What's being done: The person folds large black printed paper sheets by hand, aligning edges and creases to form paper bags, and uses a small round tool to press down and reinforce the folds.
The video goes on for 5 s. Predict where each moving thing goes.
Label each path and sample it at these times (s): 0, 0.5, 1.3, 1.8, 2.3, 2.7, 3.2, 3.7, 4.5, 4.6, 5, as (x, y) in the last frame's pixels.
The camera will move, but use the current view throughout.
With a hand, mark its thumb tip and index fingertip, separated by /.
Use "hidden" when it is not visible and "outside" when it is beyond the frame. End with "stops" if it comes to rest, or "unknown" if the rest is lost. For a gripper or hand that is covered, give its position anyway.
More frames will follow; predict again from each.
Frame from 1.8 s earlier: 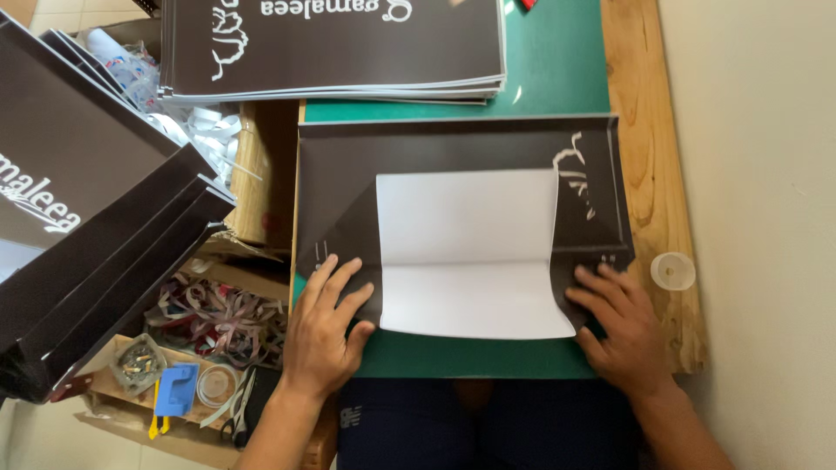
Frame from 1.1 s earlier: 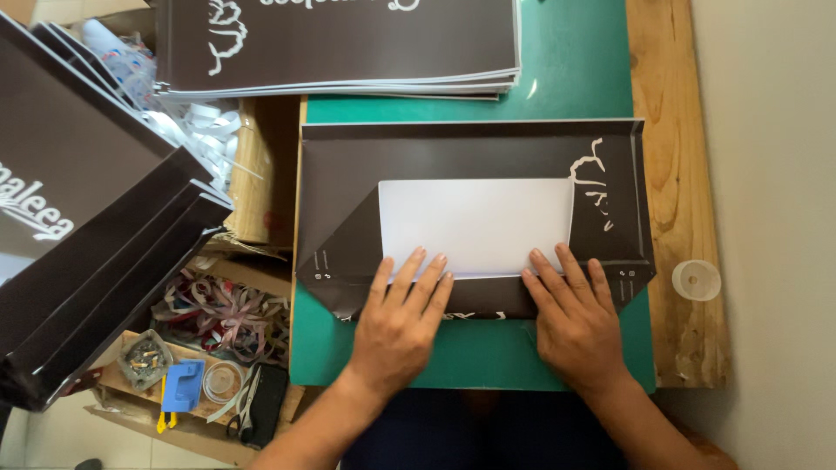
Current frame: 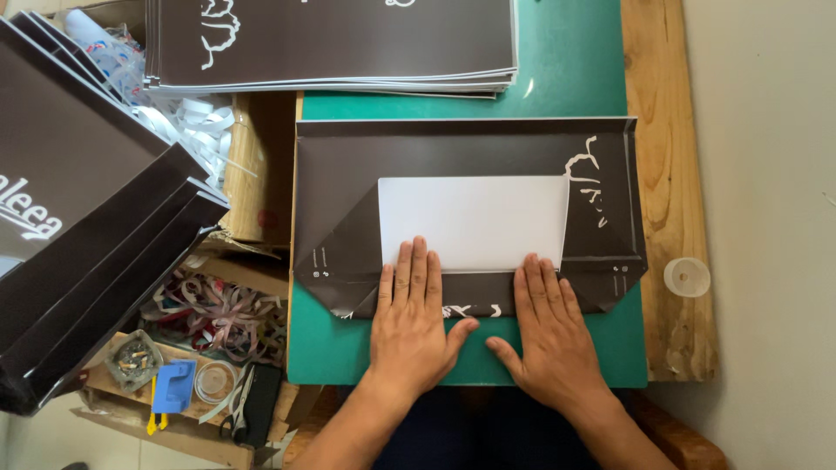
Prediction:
black printed paper bag: (470, 217) (468, 218) (467, 220) (470, 210) (464, 210) (457, 264) (464, 358) (483, 349) (486, 339) (485, 336) (486, 327)
left hand: (477, 321)/(428, 251) (483, 312)/(421, 242) (443, 300)/(340, 240) (359, 288)/(280, 237) (355, 287)/(282, 236) (378, 351)/(337, 295) (446, 389)/(389, 333) (387, 367)/(380, 319) (455, 339)/(450, 290) (481, 357)/(461, 285) (487, 343)/(463, 270)
right hand: (489, 337)/(524, 269) (481, 330)/(523, 263) (493, 296)/(558, 250) (565, 285)/(624, 244) (600, 289)/(628, 243) (628, 345)/(628, 327) (585, 386)/(569, 351) (594, 335)/(588, 311) (517, 314)/(512, 286) (501, 324)/(507, 278) (496, 329)/(508, 269)

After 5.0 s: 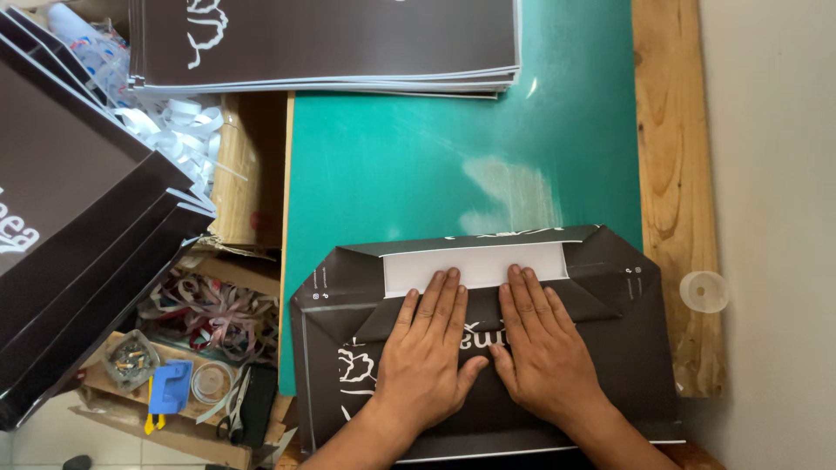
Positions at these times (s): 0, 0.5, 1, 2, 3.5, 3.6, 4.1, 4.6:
black printed paper bag: (483, 343) (484, 339) (485, 339) (482, 352) (495, 367) (495, 368) (531, 306) (526, 303)
small round clear plastic tool: (704, 291) (704, 291) (704, 291) (704, 291) hidden (714, 281) (515, 346) (511, 393)
left hand: (484, 359)/(459, 285) (487, 350)/(459, 278) (457, 326)/(392, 279) (477, 333)/(435, 271) (453, 311)/(472, 263) (454, 314)/(468, 276) (482, 303)/(438, 252) (473, 307)/(461, 237)
right hand: (493, 345)/(507, 283) (495, 341)/(507, 281) (496, 341)/(510, 282) (492, 350)/(517, 286) (695, 300)/(707, 270) (695, 294)/(703, 272) (506, 372)/(508, 352) (515, 426)/(497, 397)

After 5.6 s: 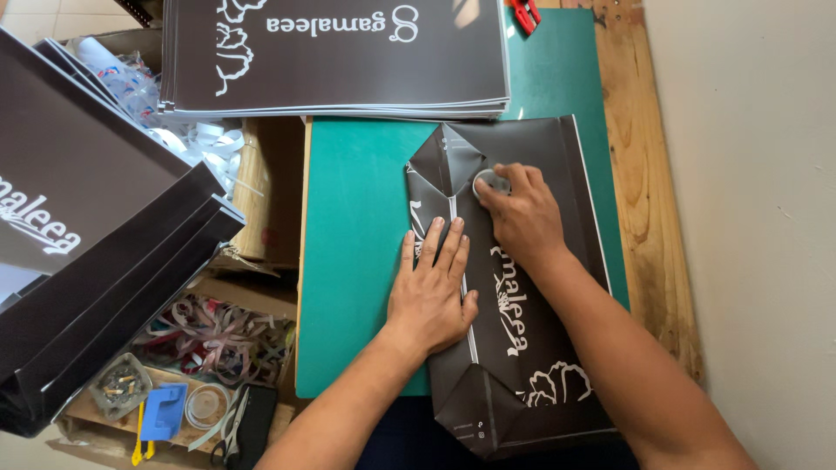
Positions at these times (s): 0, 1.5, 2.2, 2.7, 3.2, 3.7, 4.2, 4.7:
black printed paper bag: (516, 285) (524, 289) (535, 294) (530, 287) (517, 293) (518, 283) (525, 303) (495, 350)
small round clear plastic tool: (491, 185) (523, 406) (436, 368) (429, 292) (426, 165) (424, 294) (447, 448) (656, 294)
left hand: (475, 293)/(463, 235) (478, 288)/(468, 230) (438, 358)/(422, 360) (432, 390)/(438, 421) (433, 388)/(429, 416) (424, 381)/(433, 419) (420, 381)/(430, 403) (390, 320)/(369, 286)
right hand: (487, 198)/(477, 180) (520, 425)/(507, 406) (451, 382)/(428, 359) (437, 311)/(421, 289) (433, 177)/(422, 174) (433, 316)/(416, 298) outside/(436, 454) (572, 280)/(586, 249)

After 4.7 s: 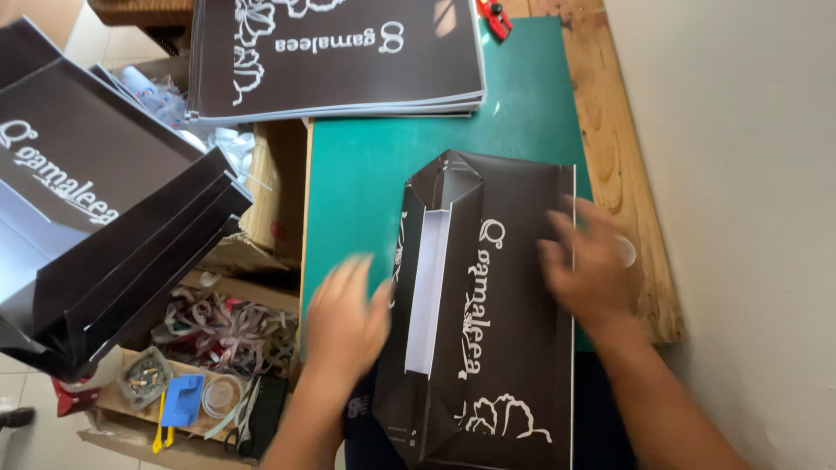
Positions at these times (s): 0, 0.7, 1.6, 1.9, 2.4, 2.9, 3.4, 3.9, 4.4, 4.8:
black printed paper bag: (481, 311) (462, 306) (450, 304) (442, 303) (446, 306) (436, 310) (433, 307) (424, 313) (431, 310) (426, 315)
left hand: (384, 286)/(366, 259) (444, 234)/(420, 188) (449, 224)/(435, 188) (447, 225)/(440, 178) (444, 228)/(436, 180) (457, 224)/(438, 178) (452, 222)/(433, 173) (444, 227)/(427, 169) (445, 223)/(433, 170) (451, 218)/(448, 184)
right hand: (547, 247)/(556, 217) (448, 236)/(449, 218) (460, 200)/(489, 179) (462, 188)/(470, 177) (474, 209)/(493, 187) (477, 223)/(504, 194) (485, 217)/(465, 176) (492, 257)/(459, 208) (469, 263)/(455, 213) (485, 287)/(488, 230)

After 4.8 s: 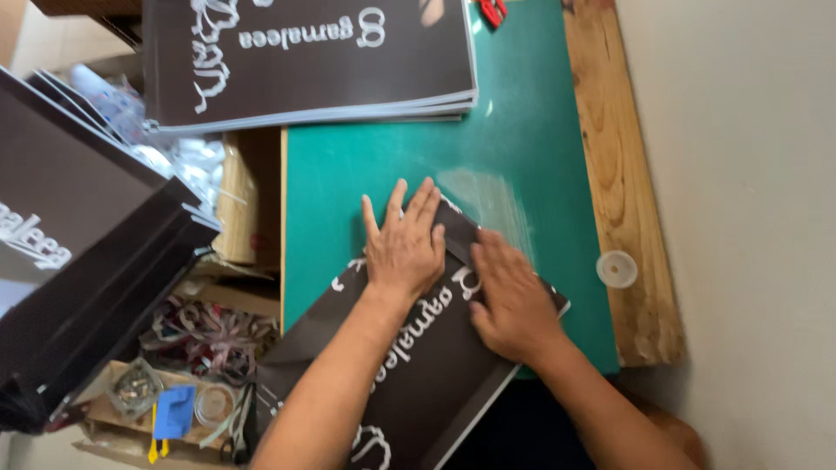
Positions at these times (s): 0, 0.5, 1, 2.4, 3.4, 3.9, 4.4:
black printed paper bag: (411, 339) (398, 345) (379, 349) (383, 331) (377, 333) stops
small round clear plastic tool: (617, 269) (576, 292) (535, 316) (440, 195) (510, 286) (510, 294) (474, 282)
left hand: (438, 227)/(434, 187) (432, 227)/(433, 187) (436, 233)/(438, 192) (437, 233)/(409, 170) (434, 233)/(442, 185) (434, 231)/(430, 182) (442, 224)/(435, 182)
right hand: (476, 305)/(479, 243) (605, 294)/(603, 259) (535, 338)/(529, 314) (442, 211)/(433, 202) (511, 301)/(503, 289) (502, 315)/(507, 300) (479, 304)/(462, 286)

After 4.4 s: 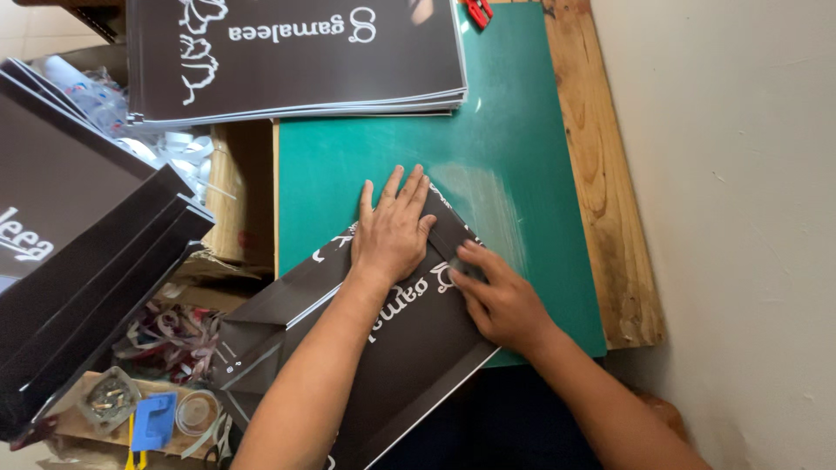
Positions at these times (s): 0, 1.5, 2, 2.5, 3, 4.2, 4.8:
black printed paper bag: (372, 329) (368, 322) (400, 332) (438, 285) (444, 326) (461, 319) (463, 312)
small round clear plastic tool: (465, 270) (514, 288) (601, 250) stops
left hand: (433, 218)/(425, 178) (423, 226)/(451, 197) (423, 210)/(420, 191) outside (436, 236)/(403, 171) (404, 228)/(393, 208) (395, 224)/(393, 207)
right hand: (469, 292)/(453, 275) (512, 311)/(499, 291) (590, 262)/(600, 242) (488, 270)/(509, 224) (468, 293)/(465, 239) (441, 254)/(417, 209) (438, 252)/(434, 187)

